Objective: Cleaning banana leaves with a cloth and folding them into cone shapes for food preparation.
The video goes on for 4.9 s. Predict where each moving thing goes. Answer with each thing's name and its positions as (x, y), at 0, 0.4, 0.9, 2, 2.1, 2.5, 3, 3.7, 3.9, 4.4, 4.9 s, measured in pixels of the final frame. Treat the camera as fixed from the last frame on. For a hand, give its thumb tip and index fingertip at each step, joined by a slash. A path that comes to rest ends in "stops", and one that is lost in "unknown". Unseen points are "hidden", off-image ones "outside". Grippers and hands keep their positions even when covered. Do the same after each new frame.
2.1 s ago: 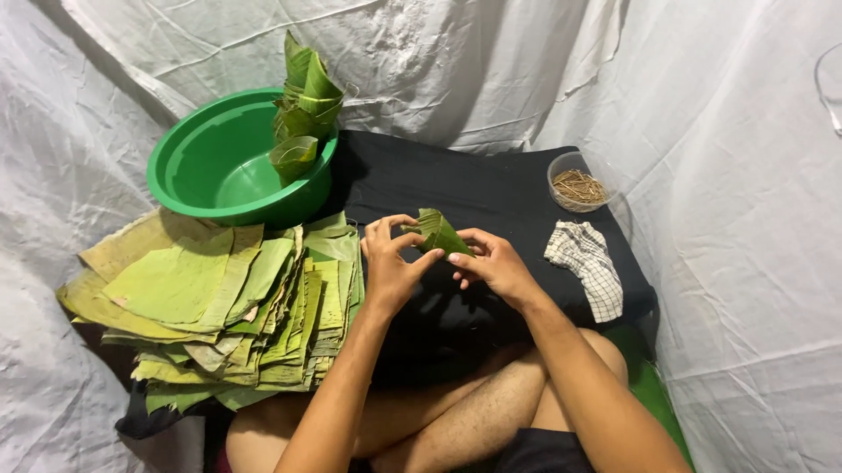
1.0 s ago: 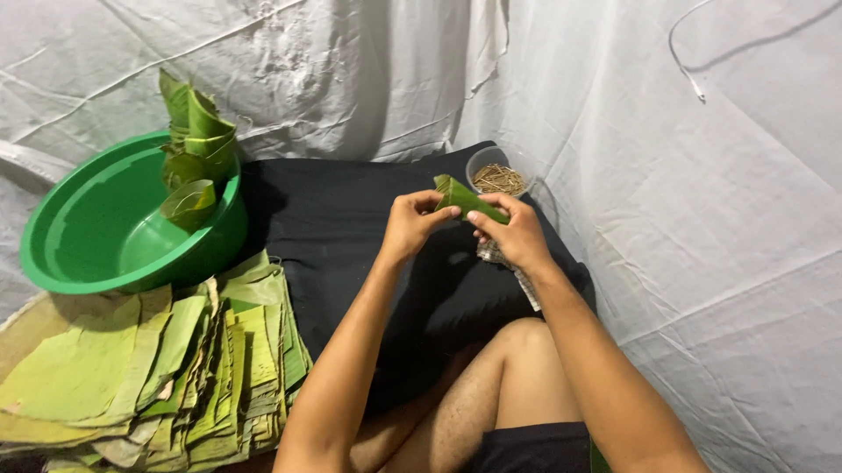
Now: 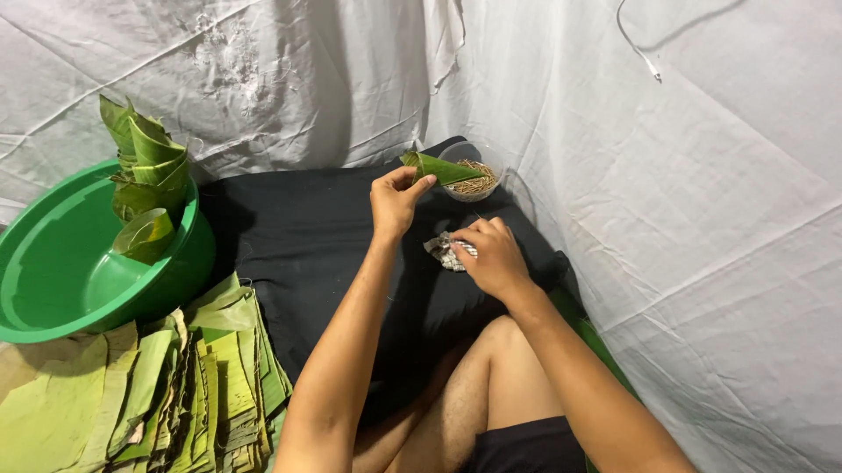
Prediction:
rolled banana leaf cone: (439, 168) (437, 170) (440, 174) (432, 181) (430, 181) (423, 184) (407, 204) (331, 294) (326, 302) stops
white checkered cloth: (450, 251) (467, 253) stops
thin wooden pin: (479, 217) (477, 213) hidden (443, 180) (441, 180) (436, 184) hidden hidden hidden hidden hidden
left hand: (436, 180)/(427, 174) (434, 181)/(425, 175) (435, 182)/(426, 177) (437, 186)/(432, 184) (437, 186)/(431, 183) (434, 190)/(429, 184) (413, 211)/(409, 203) (334, 301)/(329, 289) (329, 310)/(324, 298) stops
right hand: (455, 252)/(454, 241) (487, 213)/(482, 215) (486, 214)/(491, 215) (445, 182)/(445, 178) (445, 183)/(445, 178) (440, 188)/(440, 185) (426, 210)/(426, 204) (350, 298)/(349, 293) (344, 303)/(344, 297) (341, 306)/(341, 302) (335, 313)/(336, 307)

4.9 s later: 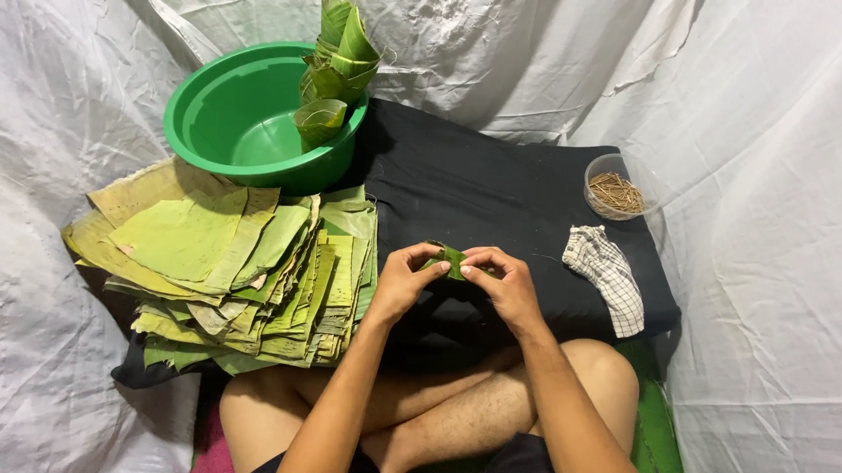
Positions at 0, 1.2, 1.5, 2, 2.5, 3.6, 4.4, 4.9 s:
rolled banana leaf cone: (453, 261) (453, 243) (452, 233) (456, 236) (459, 235) (458, 237) (463, 272) (456, 240)
left hand: (453, 268)/(452, 253) (456, 263)/(420, 225) (450, 260)/(442, 239) (455, 268)/(444, 240) (448, 262)/(444, 242) (457, 267)/(448, 241) (458, 276)/(455, 251) (458, 271)/(446, 243)
right hand: (460, 272)/(462, 268) (457, 259)/(476, 232) (460, 258)/(464, 242) (465, 259)/(466, 248) (463, 262)/(468, 246) (465, 260)/(468, 247) (467, 273)/(468, 251) (461, 264)/(467, 242)

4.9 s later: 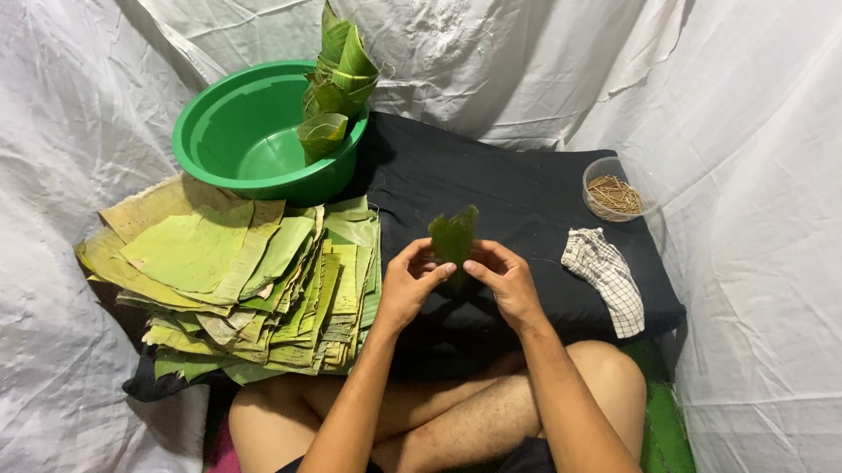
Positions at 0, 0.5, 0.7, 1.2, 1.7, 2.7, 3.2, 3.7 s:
rolled banana leaf cone: (453, 240) (441, 236) (451, 244) (445, 221) (420, 222) (321, 87) (325, 116) (318, 125)
left hand: (456, 271)/(444, 244) (441, 251)/(434, 238) (433, 249)/(443, 238) (444, 247)/(445, 225) (416, 263)/(388, 202) (311, 114)/(301, 87) (308, 129)/(309, 119) (292, 132)/(301, 125)
right hand: (458, 264)/(464, 242) (455, 263)/(454, 240) (452, 259)/(453, 239) (456, 253)/(457, 241) (418, 249)/(428, 218) (330, 109)/(336, 80) (332, 121)/(340, 106) (332, 132)/(333, 106)

